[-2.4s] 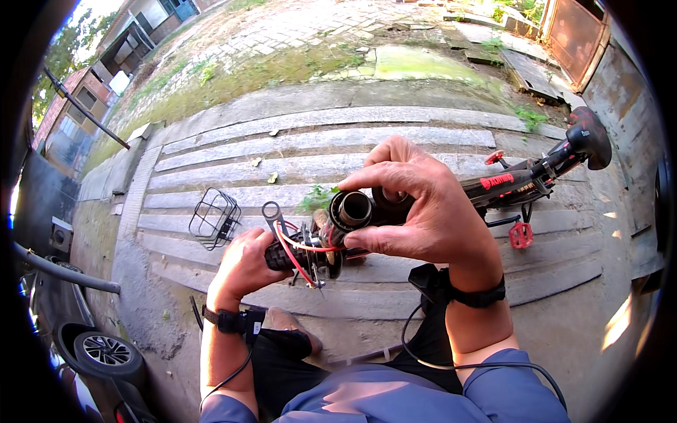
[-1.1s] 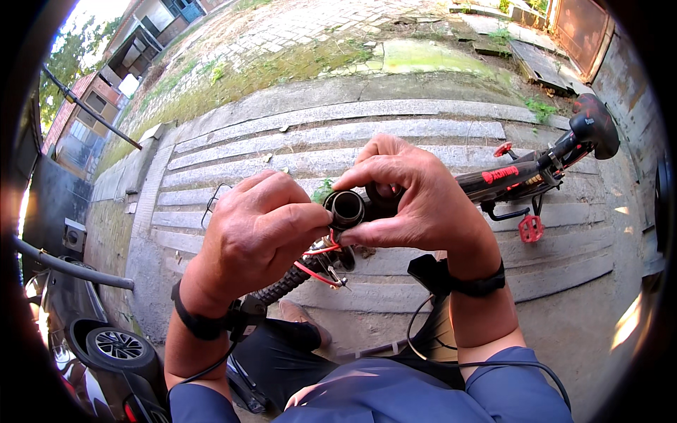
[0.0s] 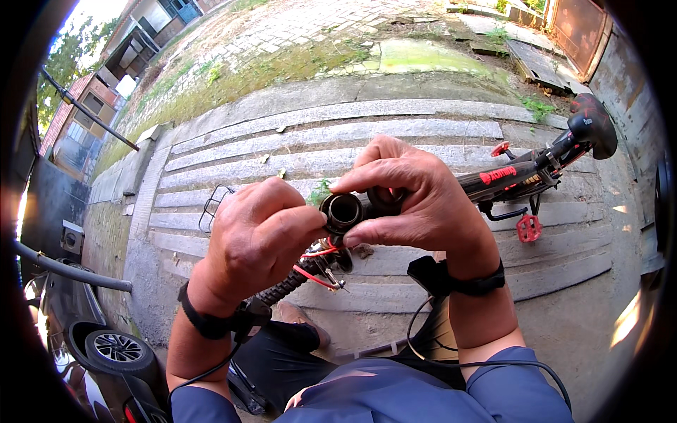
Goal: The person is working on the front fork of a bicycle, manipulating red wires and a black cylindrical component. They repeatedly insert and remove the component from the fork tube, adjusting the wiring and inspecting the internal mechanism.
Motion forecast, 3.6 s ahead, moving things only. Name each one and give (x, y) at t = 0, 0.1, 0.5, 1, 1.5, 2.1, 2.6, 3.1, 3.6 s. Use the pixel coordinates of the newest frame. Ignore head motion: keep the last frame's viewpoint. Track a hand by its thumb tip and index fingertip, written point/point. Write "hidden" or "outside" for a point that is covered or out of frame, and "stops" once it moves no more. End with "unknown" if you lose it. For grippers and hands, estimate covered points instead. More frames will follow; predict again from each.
metal bearing ring: (342, 213) (341, 213) (340, 211) (341, 208) (340, 209) (324, 210) (267, 194) (198, 238) (164, 319)
dark round headset cup: (387, 196) (387, 196) (388, 195) (390, 194) (392, 194) (395, 186) (398, 183) (401, 184) (479, 137)
left hand: (319, 229)/(315, 216) (320, 228)/(312, 207) (332, 239)/(321, 195) (342, 238)/(329, 185) (342, 231)/(332, 184) (321, 229)/(313, 188) (239, 204)/(275, 184) (188, 245)/(216, 232) (168, 321)/(181, 310)
right hand: (353, 237)/(338, 193) (353, 237)/(339, 194) (351, 237)/(339, 192) (353, 242)/(340, 186) (354, 243)/(341, 181) (363, 226)/(350, 169) (368, 211)/(355, 169) (407, 184)/(380, 156) (495, 114)/(468, 104)

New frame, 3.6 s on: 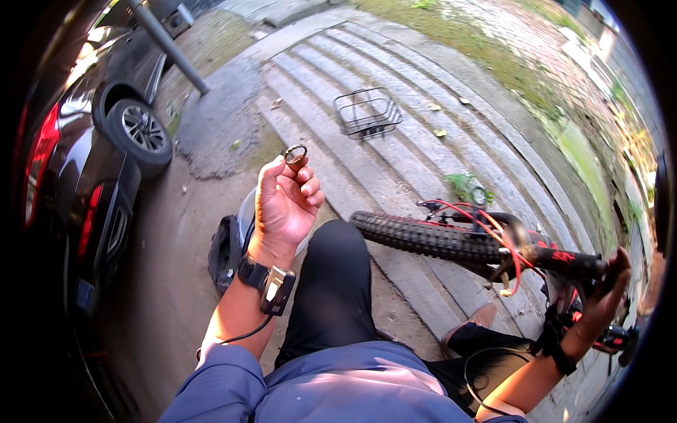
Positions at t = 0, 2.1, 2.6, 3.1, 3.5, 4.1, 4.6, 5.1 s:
metal bearing ring: (295, 154) (297, 211) (295, 207) (295, 207) (295, 207) (295, 207) hidden hidden
dark round headset cup: (610, 275) hidden hidden hidden (647, 268) (633, 273) (500, 296) (309, 238)
left hand: (278, 156)/(304, 159) (296, 214)/(298, 219) (293, 214)/(296, 220) (286, 237)/(290, 242) (271, 239)/(275, 242) (249, 216)/(253, 219) (304, 218)/(356, 244) (299, 215)/(346, 232)

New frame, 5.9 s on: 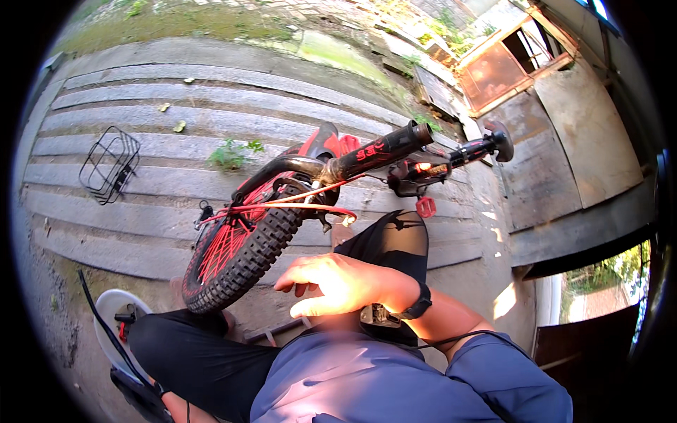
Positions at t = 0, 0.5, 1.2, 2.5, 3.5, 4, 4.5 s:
black and red bicycle: (344, 174) (344, 174) (352, 161) (339, 163) (332, 162) stops
left hand: (126, 336)/(137, 328) (98, 325)/(104, 319) (256, 297)/(230, 244) (209, 195)/(192, 158) (214, 188)/(196, 155) stops
right hand: (295, 316)/(281, 288) (306, 295)/(293, 265) (376, 178)/(392, 169) (355, 169)/(368, 142) (357, 167)/(379, 135) (360, 165)/(376, 138) (363, 161)/(378, 137)

